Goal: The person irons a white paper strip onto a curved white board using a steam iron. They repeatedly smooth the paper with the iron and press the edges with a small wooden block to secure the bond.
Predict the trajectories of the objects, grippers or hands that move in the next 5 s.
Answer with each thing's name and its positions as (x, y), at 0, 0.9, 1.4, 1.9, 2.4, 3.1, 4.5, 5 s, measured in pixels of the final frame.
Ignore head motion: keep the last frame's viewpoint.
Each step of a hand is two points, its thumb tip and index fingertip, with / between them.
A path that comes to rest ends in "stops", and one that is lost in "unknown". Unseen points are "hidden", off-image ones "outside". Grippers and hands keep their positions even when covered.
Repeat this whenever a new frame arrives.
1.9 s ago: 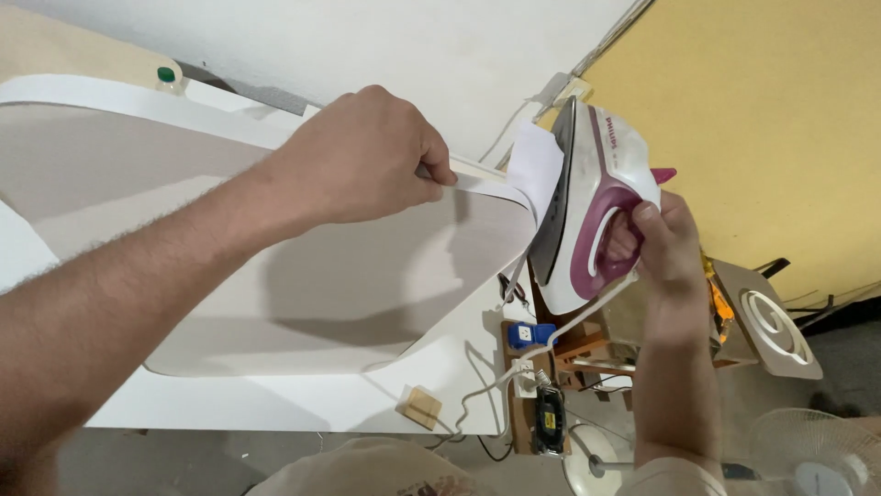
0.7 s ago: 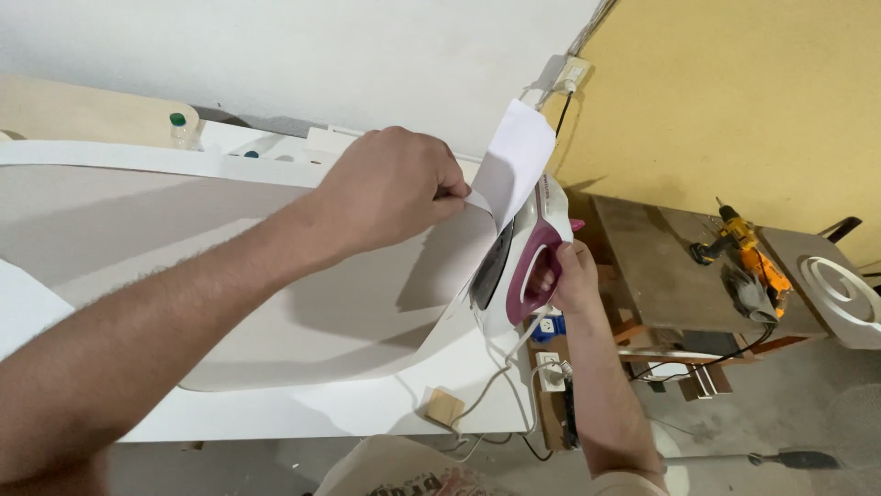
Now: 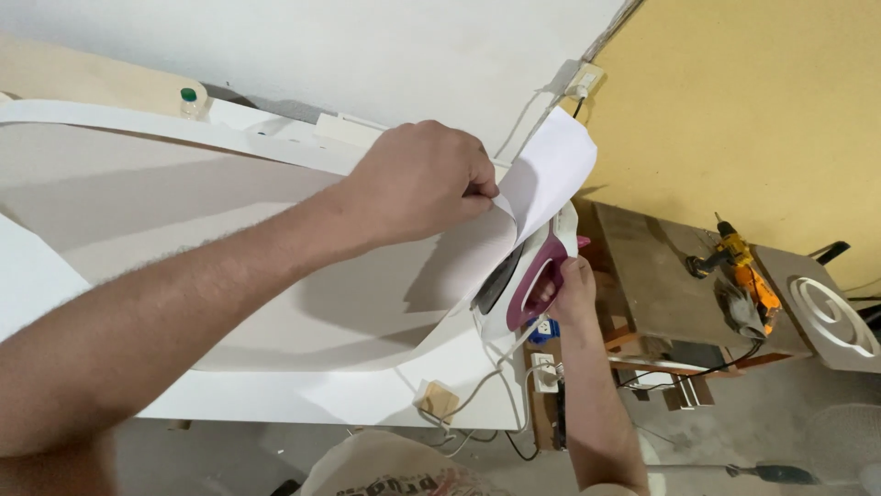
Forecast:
white and purple steam iron: (534, 276) (532, 294) (532, 293) (525, 289) (554, 279) (573, 226) (547, 271) (533, 283)
long white edge banding strip: (241, 139) (214, 126) (220, 152) (212, 149) (203, 153) (209, 145) (225, 130) (232, 138)
left hand: (479, 194)/(478, 201) (489, 199)/(489, 205) (468, 210)/(475, 213) (439, 199)/(428, 225) (440, 200)/(423, 230) (440, 194)/(434, 200) (424, 181)/(415, 190) (441, 196)/(421, 199)
right hand: (575, 257)/(555, 278) (584, 262)/(562, 294) (579, 265)/(557, 291) (573, 261)/(552, 287) (614, 243)/(586, 266) (587, 218)/(599, 234) (583, 242)/(570, 277) (573, 253)/(561, 284)

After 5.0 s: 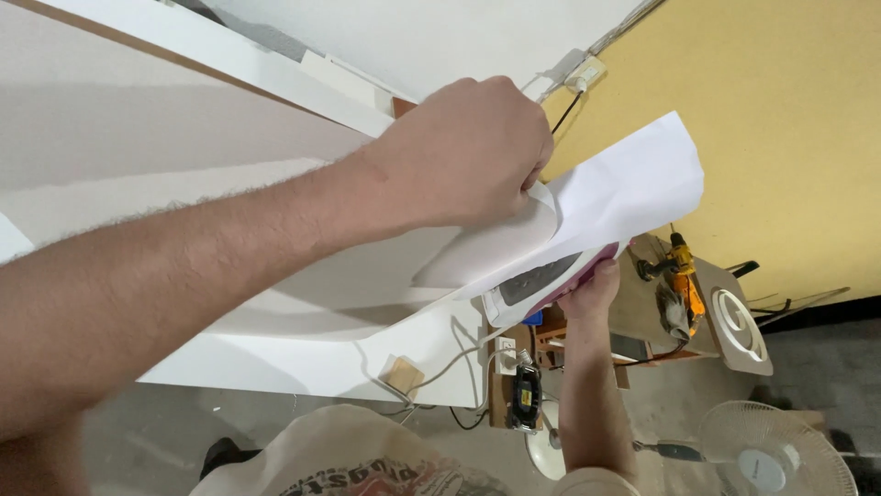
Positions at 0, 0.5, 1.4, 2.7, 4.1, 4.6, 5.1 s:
white and purple steam iron: (551, 282) (547, 287) (607, 236) (623, 253) (660, 219) (659, 223) (645, 238)
white paper sheet: (617, 190) (617, 190) (617, 190) (617, 190) (624, 212) (626, 218) (624, 209)
long white edge banding strip: (275, 76) (270, 76) (268, 73) (321, 79) (344, 76) (354, 83) (355, 81)
left hand: (505, 188)/(486, 188) (503, 191)/(479, 185) (488, 180)/(477, 188) (492, 174)/(487, 176) (466, 158)/(485, 157) (471, 158)/(508, 176) (474, 163)/(501, 172)
right hand: (602, 261)/(576, 287) (593, 259)/(581, 290) (639, 228)/(648, 244) (577, 228)/(567, 237) (635, 204)/(651, 208) (623, 209)/(631, 210) (593, 221)/(597, 244)

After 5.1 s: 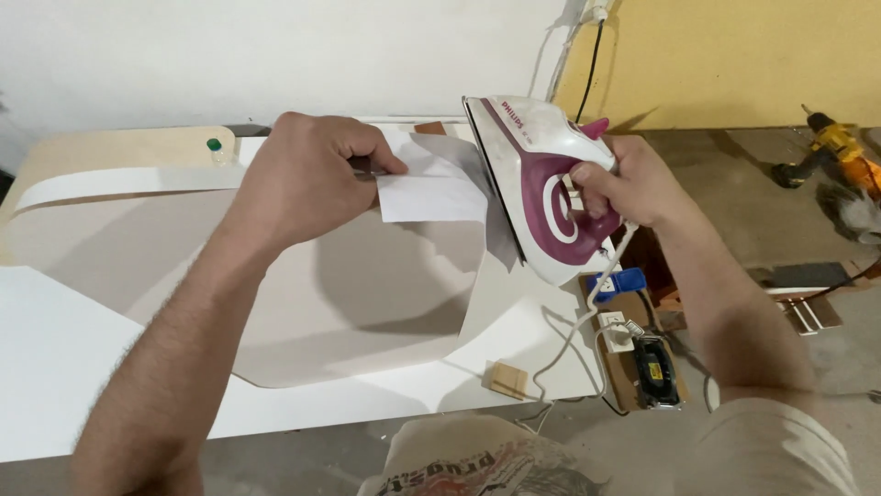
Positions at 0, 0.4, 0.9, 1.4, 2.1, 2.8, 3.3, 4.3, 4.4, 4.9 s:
white and purple steam iron: (544, 186) (555, 195) (583, 270) (586, 299) (568, 310) stops
white paper sheet: (438, 186) (430, 182) (425, 137) (410, 126) (397, 155) (384, 160) (381, 150) (368, 137) stops
small wooden block: (508, 379) (508, 379) (508, 379) (508, 379) (496, 373) (497, 270) (514, 225) (522, 209) (520, 203) (495, 178)
curved white board: (296, 282) (307, 278) (351, 267) (365, 270) (352, 281) (330, 293) (337, 293) (331, 288) stops
long white edge banding strip: (220, 178) (219, 178) (368, 173) (386, 180) (382, 181) (247, 206) (255, 205) (252, 203) stops
left hand: (367, 185)/(398, 181) (362, 181)/(395, 177) (372, 116)/(366, 155) (434, 223)/(389, 112) (417, 231)/(375, 145) (415, 238)/(370, 161) (424, 235)/(373, 164) (429, 236)/(374, 178) stops
right hand: (573, 169)/(589, 191) (575, 203)/(565, 215) (553, 291)/(562, 290) (540, 320)/(550, 314) (488, 377)/(493, 364) (502, 287)/(491, 238) (521, 252)/(503, 196) (517, 243)/(513, 174) (514, 240)/(509, 175) (494, 222)/(473, 150)

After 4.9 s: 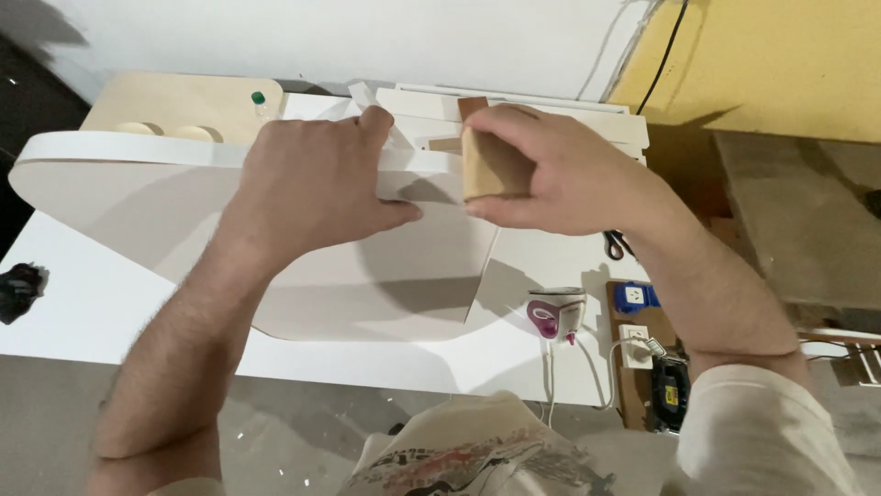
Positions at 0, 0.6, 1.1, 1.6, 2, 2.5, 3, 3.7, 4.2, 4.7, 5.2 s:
white paper sheet: (366, 99) (375, 121) (364, 121) (365, 115) (366, 112) (365, 118) (354, 125) (362, 119) (358, 120) (364, 119) (359, 125)
small wooden block: (490, 165) (500, 241) (507, 209) (503, 174) (475, 165) (508, 192) (508, 246) (505, 252) (490, 277) (476, 170) (499, 276)
curved white board: (303, 255) (320, 264) (312, 266) (301, 267) (294, 266) (294, 268) (301, 273) (300, 271) (304, 268) (298, 271) (295, 276)
long white edge banding strip: (227, 154) (222, 172) (222, 174) (223, 170) (228, 167) (224, 171) (223, 178) (224, 174) (221, 176) (227, 170) (224, 182)
left hand: (415, 215)/(361, 147) (403, 226)/(359, 149) (401, 226)/(357, 156) (413, 223)/(361, 159) (421, 226)/(364, 160) (412, 224)/(357, 164) (406, 230)/(351, 166) (403, 229)/(353, 162) (402, 227)/(350, 164) (413, 227)/(357, 163) (407, 232)/(349, 170)
right hand: (473, 214)/(465, 132) (499, 260)/(484, 211) (503, 243)/(491, 178) (486, 213)/(474, 157) (461, 219)/(453, 137) (486, 240)/(486, 161) (493, 270)/(503, 208) (488, 273)/(498, 215) (478, 300)/(486, 248) (454, 216)/(459, 139) (488, 292)/(486, 235)

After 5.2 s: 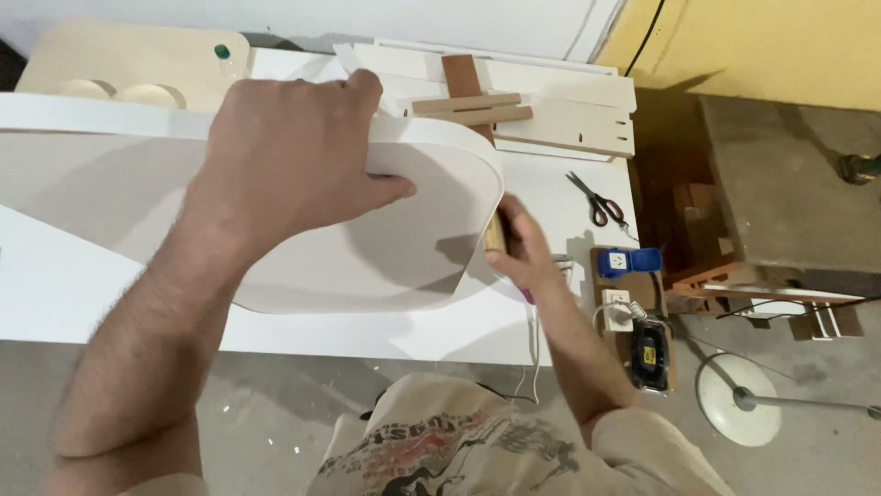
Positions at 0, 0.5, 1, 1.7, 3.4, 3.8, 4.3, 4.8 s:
white paper sheet: (347, 59) (350, 66) (347, 63) (357, 62) outside (286, 124) (307, 144) (299, 143)
small wooden block: (496, 233) (517, 145) (524, 167) (480, 323) stops
curved white board: (282, 234) (280, 240) (276, 245) (294, 241) (252, 246) (227, 241) (200, 240) (189, 248)
long white edge banding strip: (193, 125) (193, 129) (187, 130) (189, 128) (255, 129) outside (150, 107) (144, 116)
left hand: (403, 184)/(337, 114) (409, 189)/(344, 119) (407, 192)/(338, 124) (405, 192)/(348, 105) (223, 148)/(232, 127) (210, 133)/(104, 135) (109, 123)/(128, 110) (113, 126)/(116, 112)
right hand: (487, 249)/(483, 190) (502, 187)/(483, 108) (503, 203)/(492, 123) (468, 332)/(480, 301) outside (361, 212)/(384, 149) (387, 152)/(366, 103) (371, 148)/(349, 121)

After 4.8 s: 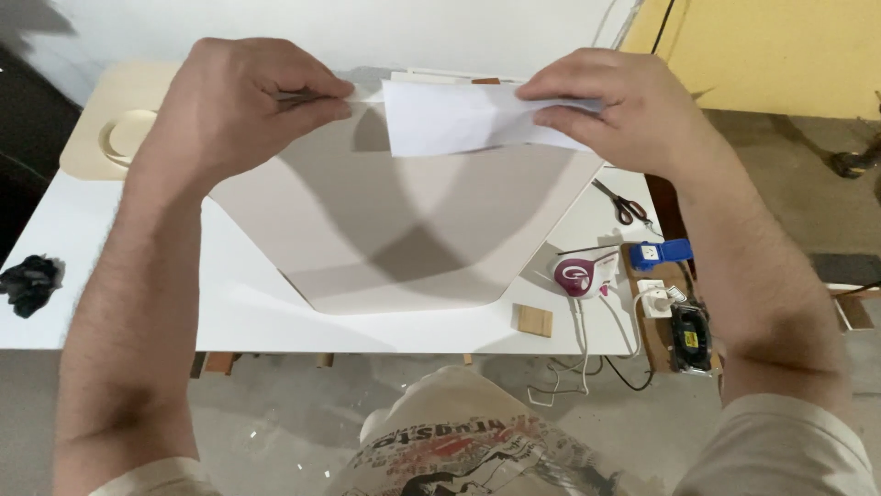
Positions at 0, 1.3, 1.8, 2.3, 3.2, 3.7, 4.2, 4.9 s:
white and purple steam iron: (585, 273) (585, 273) (588, 260) (601, 228) (663, 71) (655, 68) (648, 68) (577, 69)
white paper sheet: (475, 117) (570, 110) (565, 113) (577, 114) (544, 129) (484, 132) (476, 139) (439, 144)
curved white board: (379, 207) (429, 194) (459, 193) (443, 200) (391, 207) (391, 208) (383, 214) (370, 221)
long white edge banding strip: (365, 96) (316, 78) (342, 79) (333, 88) (309, 100) (194, 120) (194, 121) (206, 122)
left hand: (342, 104)/(345, 94) (476, 95)/(480, 102) (479, 104)/(482, 98) (496, 105)/(497, 115) (476, 117)/(467, 131) (382, 130)/(381, 125) (387, 136)/(381, 137) (392, 135)/(386, 138)
right hand: (537, 117)/(523, 95) (637, 271)/(641, 260) (591, 277)/(597, 270) unknown

